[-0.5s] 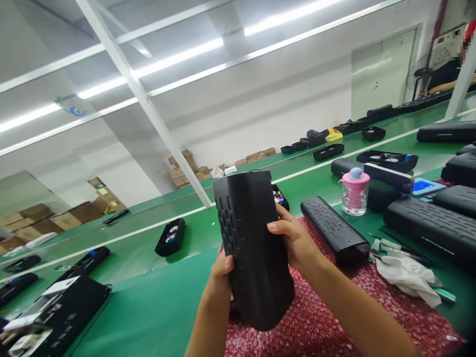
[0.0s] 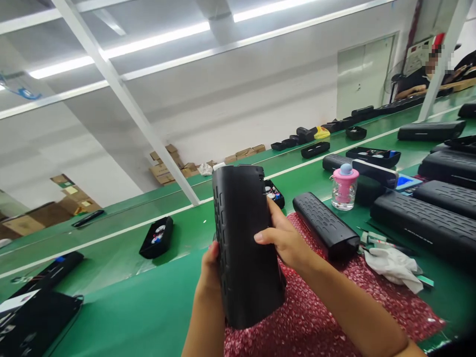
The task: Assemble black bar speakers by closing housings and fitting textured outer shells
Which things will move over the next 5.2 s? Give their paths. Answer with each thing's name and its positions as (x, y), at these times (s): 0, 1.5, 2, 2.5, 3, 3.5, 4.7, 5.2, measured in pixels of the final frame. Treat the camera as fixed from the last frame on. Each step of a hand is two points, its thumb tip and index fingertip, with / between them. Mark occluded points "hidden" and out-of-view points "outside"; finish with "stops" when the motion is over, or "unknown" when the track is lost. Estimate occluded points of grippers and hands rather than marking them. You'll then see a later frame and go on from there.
black textured speaker shell: (247, 246) (235, 253) (225, 252) (234, 244) (233, 244) (229, 248) hidden hidden
left hand: (218, 241)/(246, 235) (200, 262)/(225, 258) (204, 262)/(230, 242) (205, 264)/(239, 233) (208, 259)/(240, 233) (211, 252)/(236, 240) (219, 258)/(206, 227) (83, 282)/(84, 261)
right hand: (255, 239)/(250, 199) (242, 283)/(247, 203) (241, 269)/(248, 210) unknown

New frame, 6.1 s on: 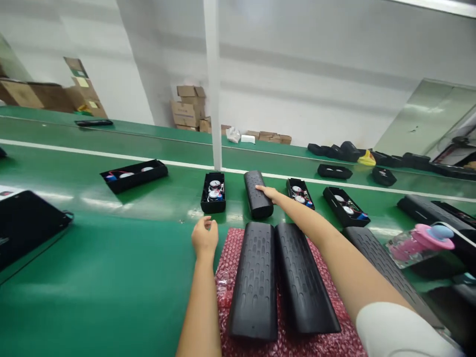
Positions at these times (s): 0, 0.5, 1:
open black housing with speaker drivers: (300, 194) (305, 196) (324, 201)
left hand: (213, 222)/(212, 219) (217, 222)/(216, 219) (228, 222)/(225, 225)
right hand: (258, 187)/(260, 189) (296, 208)/(300, 202) (319, 220)/(321, 217)

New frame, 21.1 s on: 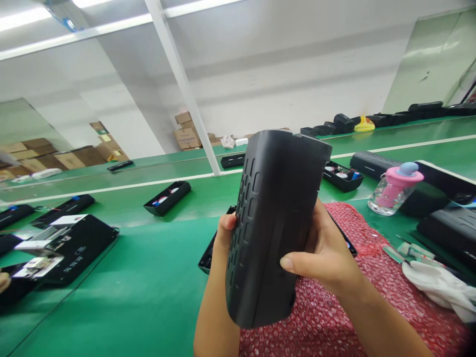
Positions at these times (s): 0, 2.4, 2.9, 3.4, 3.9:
black textured speaker shell: (274, 228) hidden (329, 154) (270, 167) (271, 180)

